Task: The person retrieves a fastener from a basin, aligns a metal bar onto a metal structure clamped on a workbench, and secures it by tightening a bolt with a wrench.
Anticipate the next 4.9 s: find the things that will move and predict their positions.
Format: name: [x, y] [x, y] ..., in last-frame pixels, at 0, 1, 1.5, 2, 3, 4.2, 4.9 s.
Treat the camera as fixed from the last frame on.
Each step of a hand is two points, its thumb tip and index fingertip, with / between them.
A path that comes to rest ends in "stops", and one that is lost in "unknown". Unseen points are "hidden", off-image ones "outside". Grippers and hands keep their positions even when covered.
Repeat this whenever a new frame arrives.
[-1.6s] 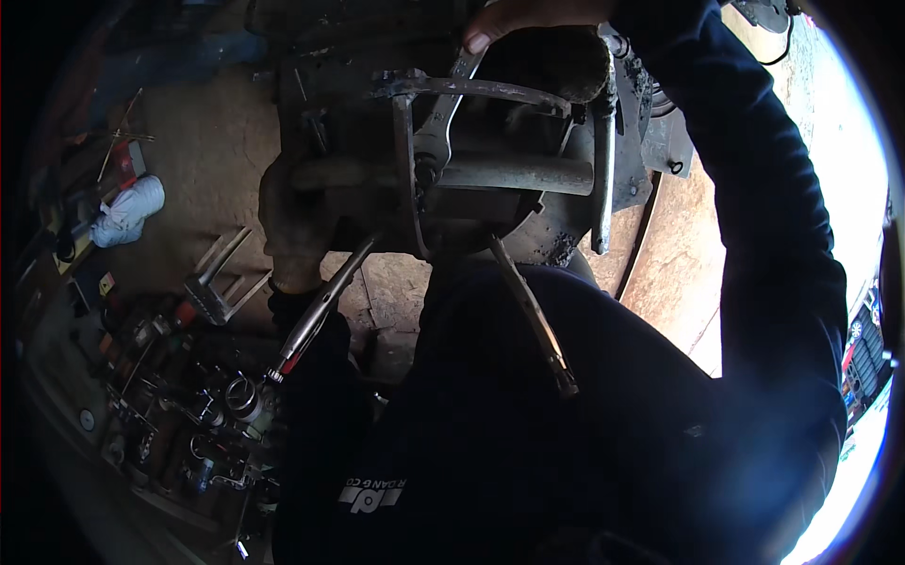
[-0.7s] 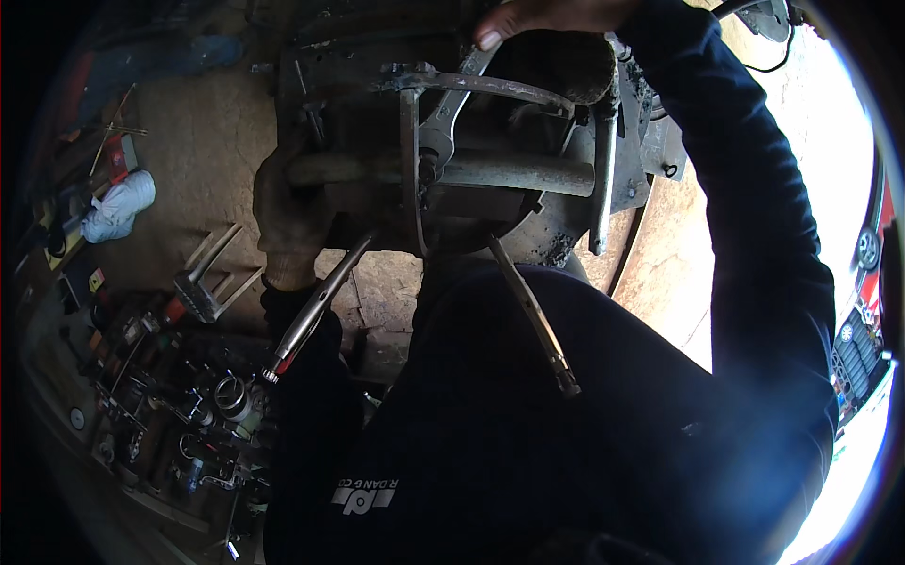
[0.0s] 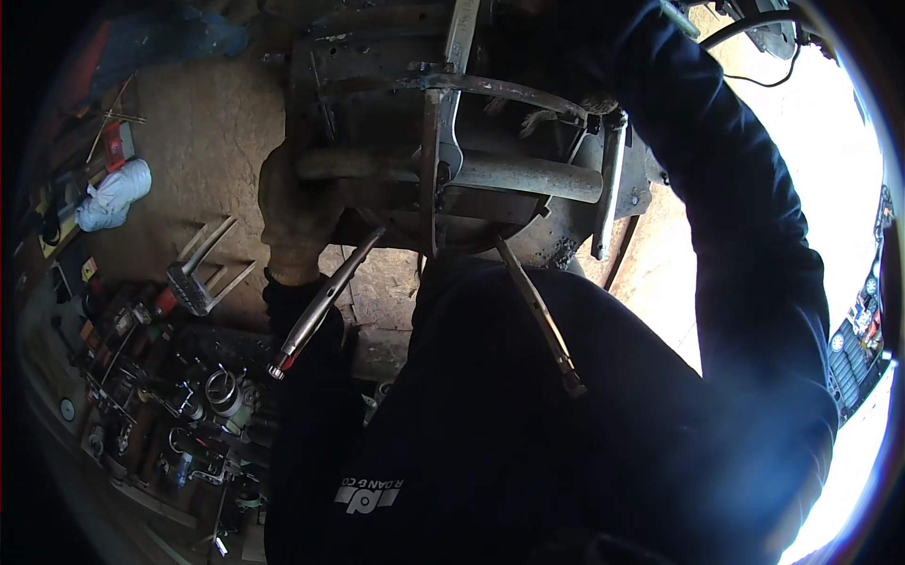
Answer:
large silver open-end wrench: [457, 56] [401, 74] [398, 52] [480, 16] [540, 83] [450, 49] [448, 36]
small metal hex nut: [443, 172] [445, 176] [437, 162] [449, 158] [438, 152] [427, 163] [434, 159]
left hand: [352, 178]/[316, 131] [360, 175]/[324, 136] [359, 167]/[318, 131] [347, 159]/[320, 122] [347, 166]/[315, 125] [320, 151]/[324, 131] [348, 164]/[315, 126]
right hand: outside outside outside outside [647, 17]/[629, 22] outside outside

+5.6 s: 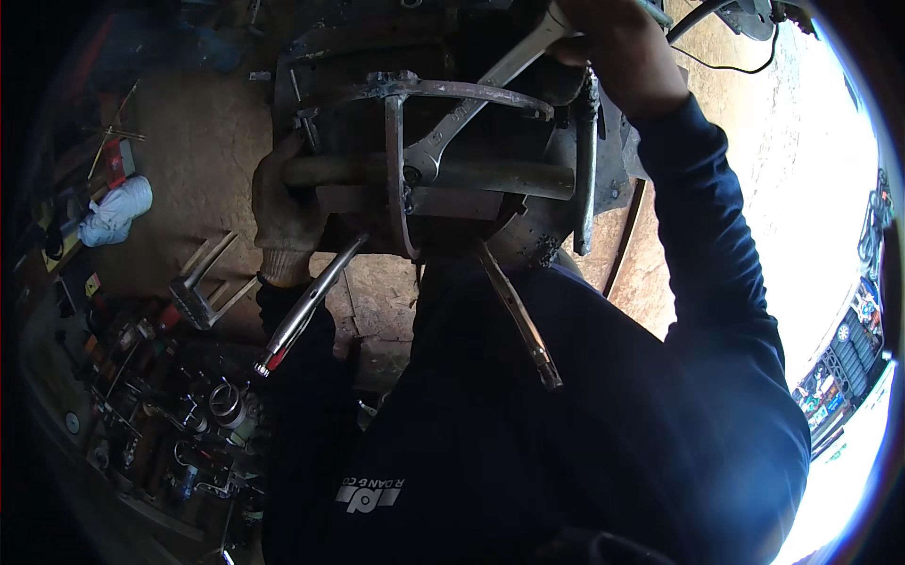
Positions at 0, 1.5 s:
left hand: [313, 162]/[304, 140] [341, 176]/[318, 139]
right hand: [553, 49]/outside [446, 162]/[409, 156]

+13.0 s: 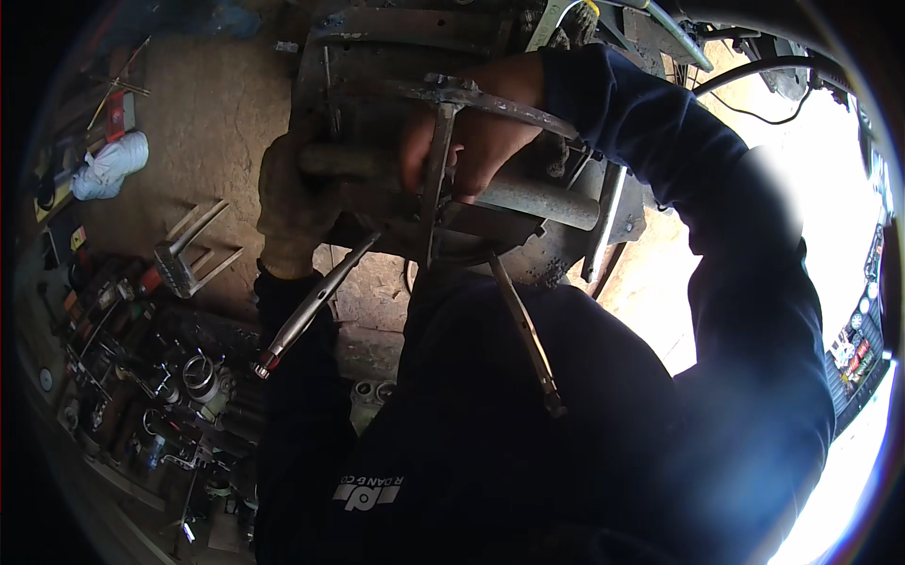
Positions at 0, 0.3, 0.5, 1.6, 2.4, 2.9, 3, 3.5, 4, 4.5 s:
large silver open-end wrench: [550, 20] [550, 20] [550, 20] [550, 20] [547, 44] [532, 29] [533, 15] [439, 41] [386, 55] [390, 55]
right hand: [462, 212]/[416, 192] [461, 203]/[429, 189] [463, 204]/[430, 191] [459, 191]/[410, 181] [573, 2]/outside outside outside outside outside outside

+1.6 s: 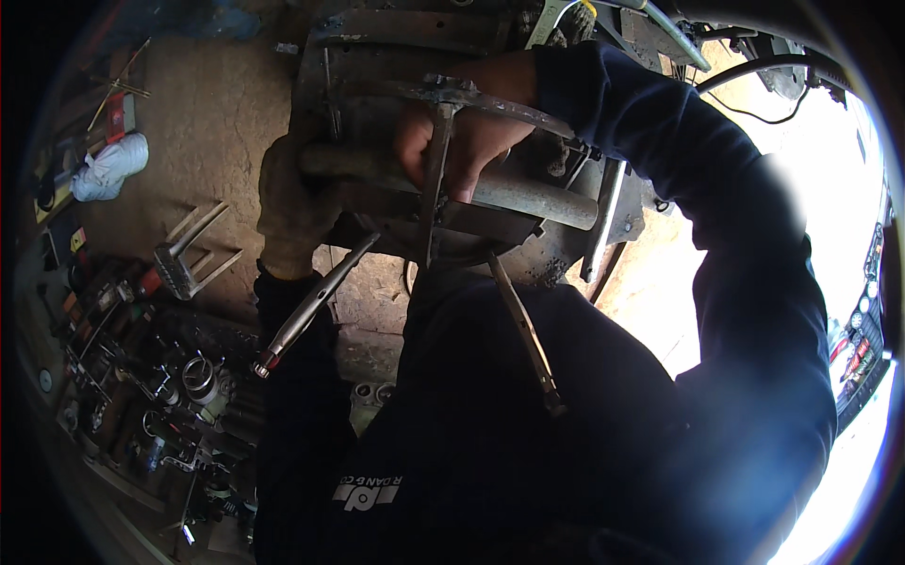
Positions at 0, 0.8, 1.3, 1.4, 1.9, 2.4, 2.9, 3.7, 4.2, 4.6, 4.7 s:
large silver open-end wrench: [549, 20] [544, 44] [528, 30] [529, 16] [436, 42] [383, 57] [388, 57] [540, 87] [573, 48] [478, 32] [465, 34]
left hand: [351, 181]/[321, 126] [357, 172]/[319, 116] [348, 167]/[322, 120] [346, 167]/[321, 121] [349, 169]/[323, 120] [348, 173]/[318, 124] [348, 173]/[315, 123] [349, 175]/[326, 122] [351, 166]/[321, 115] [352, 161]/[319, 115] [356, 168]/[323, 119]
right hand: [456, 192]/[408, 182] [568, 2]/outside outside outside outside outside outside [608, 21]/[579, 15] [665, 7]/[638, 17] outside outside

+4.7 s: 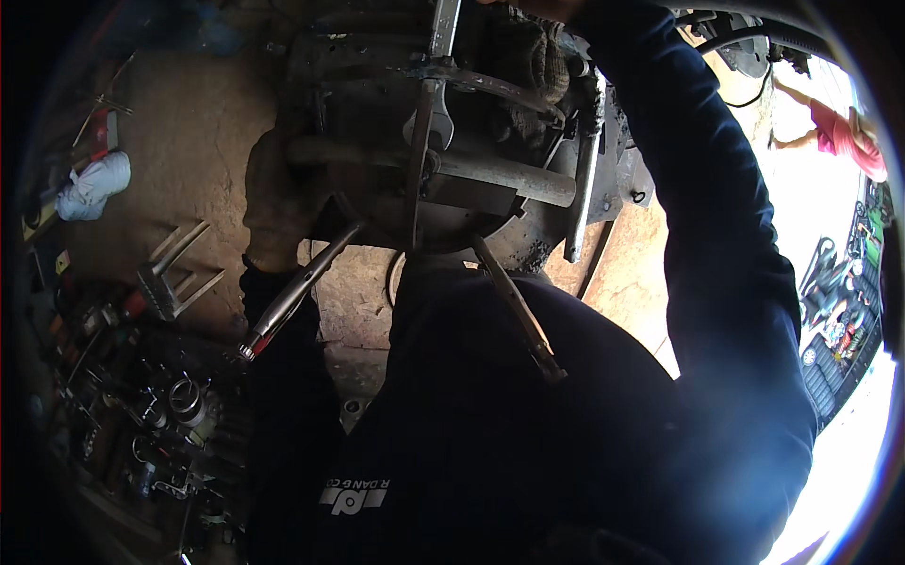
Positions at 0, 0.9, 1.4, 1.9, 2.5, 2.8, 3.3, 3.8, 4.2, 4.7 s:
large silver open-end wrench: [444, 31] [482, 22] [489, 15] [499, 6] stops
small metal hex nut: [430, 162] [430, 162] [430, 162] [429, 174] [431, 176] [428, 174] [419, 173] [430, 175] [411, 157] hidden
left hand: [339, 167]/[308, 119] [335, 172]/[304, 121] [336, 174]/[306, 122] [335, 179]/[302, 125] [334, 177]/[302, 123] [331, 183]/[303, 125] [337, 180]/[303, 124] stops
right hand: outside outside [437, 107]/[410, 91] [441, 186]/[395, 173] [444, 193]/[406, 180] [438, 189]/[396, 177] [441, 183]/[389, 168] [452, 194]/[396, 175] [422, 167]/[389, 158] outside

